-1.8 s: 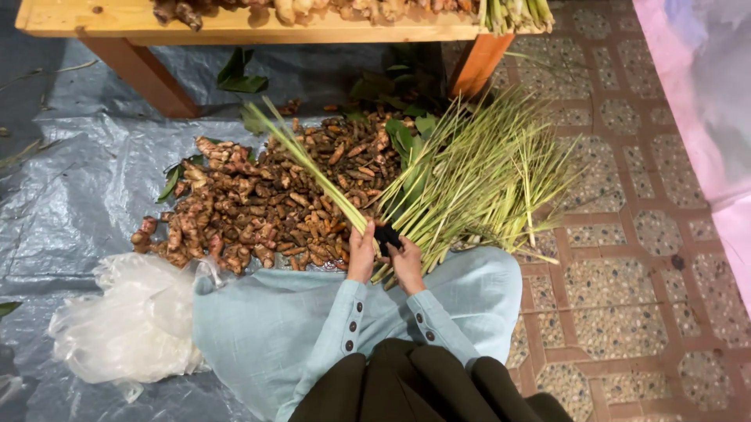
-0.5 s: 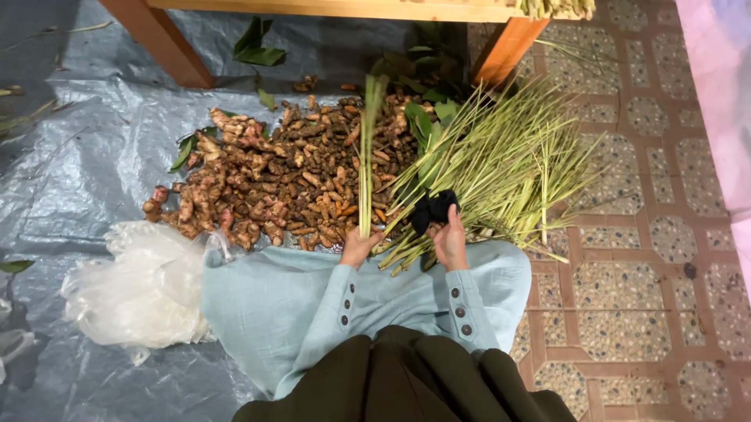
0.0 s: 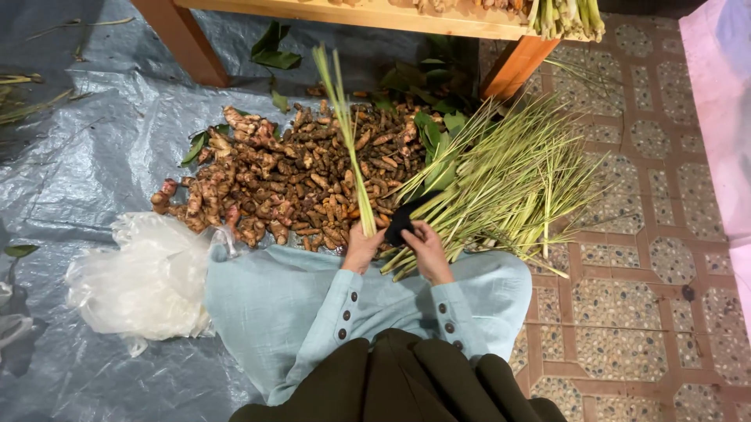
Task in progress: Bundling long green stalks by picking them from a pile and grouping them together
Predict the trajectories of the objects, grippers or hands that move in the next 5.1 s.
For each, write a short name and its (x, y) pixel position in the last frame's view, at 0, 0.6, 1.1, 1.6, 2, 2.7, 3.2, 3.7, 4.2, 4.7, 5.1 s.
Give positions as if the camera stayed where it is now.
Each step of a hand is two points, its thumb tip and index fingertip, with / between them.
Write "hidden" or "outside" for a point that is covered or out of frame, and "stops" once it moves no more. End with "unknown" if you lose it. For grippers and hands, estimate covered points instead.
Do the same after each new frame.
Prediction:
black cloth: (402, 222) (439, 199) (408, 212) (396, 224) (392, 234) (414, 228) (464, 216) (442, 227) (390, 238) (428, 199) (418, 209)
bunch of lemongrass stalks: (351, 152) (370, 148) (349, 139) (362, 140) (369, 138) (344, 136) (380, 172) (381, 165) (370, 157) (358, 152) (342, 156)
left hand: (393, 228)/(385, 222) (400, 231)/(392, 224) (382, 189)/(387, 208) (389, 197)/(386, 205) (398, 199)/(393, 206) (377, 193)/(379, 201) (393, 238)/(385, 232) (394, 232)/(388, 230) (382, 234)/(378, 234) (378, 233)/(378, 228) (378, 223)/(378, 222)
right hand: (403, 231)/(406, 222) (443, 186)/(446, 190) (415, 198)/(415, 202) (398, 215)/(413, 210) (389, 232)/(392, 219) (431, 216)/(431, 212) (487, 208)/(479, 204) (461, 211)/(449, 220) (383, 225)/(386, 227) (433, 183)/(432, 187) (403, 210)/(409, 198)

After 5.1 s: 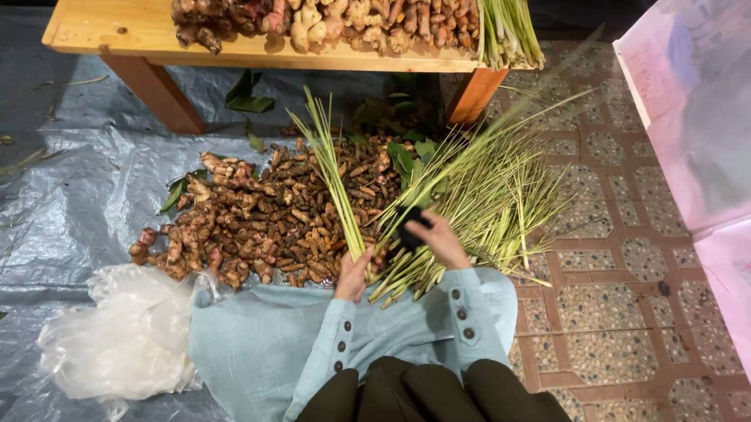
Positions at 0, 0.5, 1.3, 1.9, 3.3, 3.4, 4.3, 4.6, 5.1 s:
black cloth: (412, 227) (393, 255) (399, 253) hidden hidden hidden (385, 235) stops
bunch of lemongrass stalks: (334, 185) (347, 177) (369, 157) (410, 127) outside outside outside outside hidden
left hand: (374, 245)/(374, 244) (381, 232)/(376, 239) (395, 211)/(398, 220) (407, 193)/(409, 187) (525, 42)/(527, 19) (529, 43)/(528, 19) (501, 82)/(511, 48) (444, 156)/(441, 135) (364, 247)/(361, 233)
right hand: (398, 229)/(402, 218) (400, 242)/(398, 236) (410, 242)/(408, 242) (426, 218)/(428, 198) (524, 27)/(530, 33) (536, 24)/(536, 33) (571, 30)/(562, 31) (506, 107)/(502, 104) (368, 274)/(375, 252)

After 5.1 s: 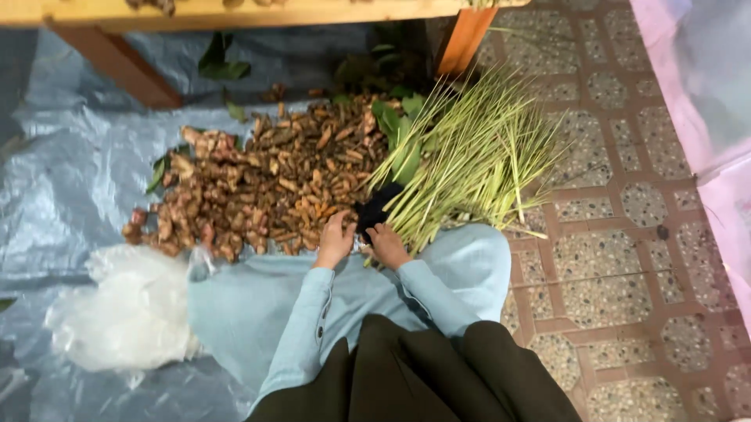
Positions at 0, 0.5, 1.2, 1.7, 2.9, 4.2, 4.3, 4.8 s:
black cloth: (374, 211) (363, 229) (392, 206) (417, 203) (387, 213) (442, 165) (447, 161) (433, 167)
bunch of lemongrass stalks: hidden hidden hidden hidden (432, 146) (443, 160) (443, 160) (435, 159)
left hand: (354, 225)/(350, 211) (360, 239)/(354, 224) (393, 215)/(406, 199) (387, 218)/(387, 211) (377, 217)/(385, 215) (366, 211)/(371, 215) (368, 211)/(373, 216) (338, 189)/(365, 188)
right hand: (362, 251)/(367, 229) (363, 223)/(363, 219) (421, 197)/(406, 187) (431, 195)/(435, 180) (393, 209)/(391, 211) (440, 146)/(443, 148) (447, 144)/(449, 146) (423, 154)/(427, 153)

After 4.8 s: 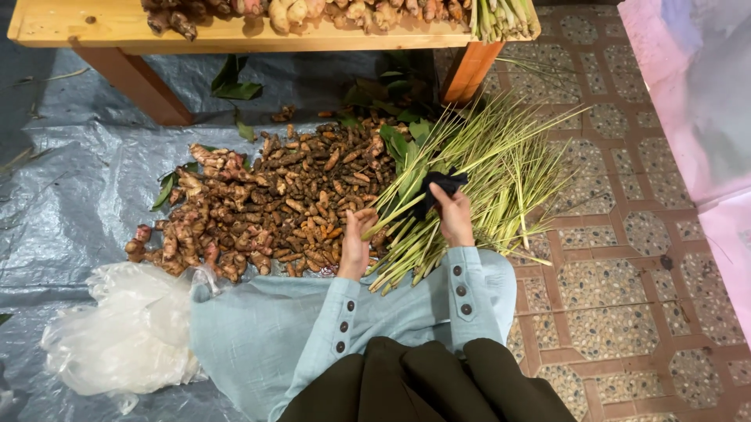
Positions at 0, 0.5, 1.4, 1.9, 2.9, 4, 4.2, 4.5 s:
black cloth: (437, 191) (392, 219) (390, 228) (414, 203) (494, 140) (438, 231) (409, 235) (373, 237)
bunch of lemongrass stalks: (440, 185) (412, 134) (427, 137) (422, 148) (403, 178) (364, 150) (323, 161) (317, 159)
left hand: (345, 211)/(371, 211) (369, 209)/(379, 200) (386, 216)/(398, 209) (379, 225)/(386, 220) (360, 236)/(363, 241) (388, 234)/(386, 230) (366, 233)/(363, 231) (362, 237)/(360, 231)
right hand: (429, 180)/(433, 179) (369, 223)/(374, 215) (380, 235)/(379, 234) (425, 195)/(418, 196) (495, 122)/(493, 124) (458, 212)/(449, 218) (416, 219)/(411, 227) (367, 230)/(367, 230)

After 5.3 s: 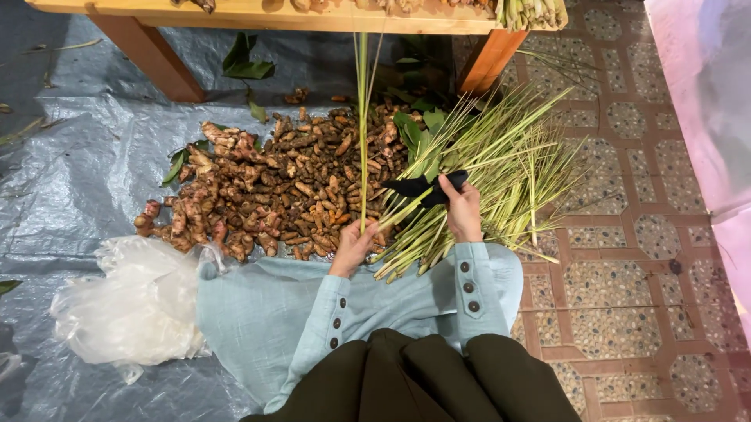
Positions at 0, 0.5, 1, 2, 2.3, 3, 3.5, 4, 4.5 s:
black cloth: (429, 188) (400, 217) (385, 235) (405, 204) (426, 191) (471, 161) (472, 146) (508, 141) (424, 208)
bunch of lemongrass stalks: (364, 141) (353, 131) (353, 130) (397, 137) (400, 136) (404, 142) (447, 176) (381, 150) (365, 151)
left hand: (378, 225)/(381, 225) (382, 214)/(384, 216) (394, 210)/(380, 204) (393, 228)/(391, 222) (395, 226)/(394, 221) (388, 235)/(389, 231) (393, 242)/(391, 251) (373, 229)/(379, 235) (372, 227)/(376, 218)
right hand: (437, 174)/(440, 176) (387, 208)/(392, 210) (376, 232)/(381, 231) (407, 198)/(406, 196) (431, 178)/(432, 178) (477, 148)/(478, 152) (480, 133)/(481, 134) (520, 134)/(530, 128) (447, 185)/(438, 191)

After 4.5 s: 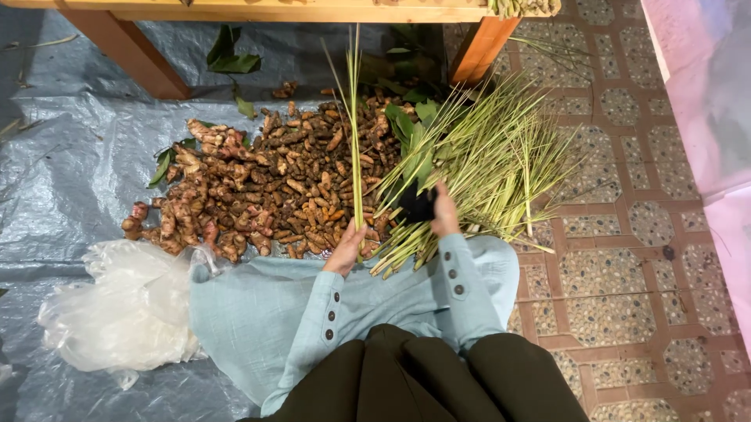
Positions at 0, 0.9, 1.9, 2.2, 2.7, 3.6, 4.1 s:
black cloth: (417, 203) (395, 222) (387, 239) (396, 227) (416, 206) (400, 219) (394, 224)
bunch of lemongrass stalks: (354, 147) (367, 149) (366, 145) (360, 141) (341, 142) (350, 131) (365, 130)
left hand: (364, 224)/(368, 214) (379, 231)/(378, 226) (375, 226)/(373, 215) (379, 227)/(370, 213) (366, 223)/(356, 216) (384, 216)/(370, 211) (384, 211)/(378, 208)
right hand: (439, 179)/(430, 185) (396, 201)/(405, 204) (378, 221)/(377, 217) (396, 209)/(403, 197) (435, 200)/(444, 182) (411, 207)/(407, 192) (401, 205)/(405, 203)

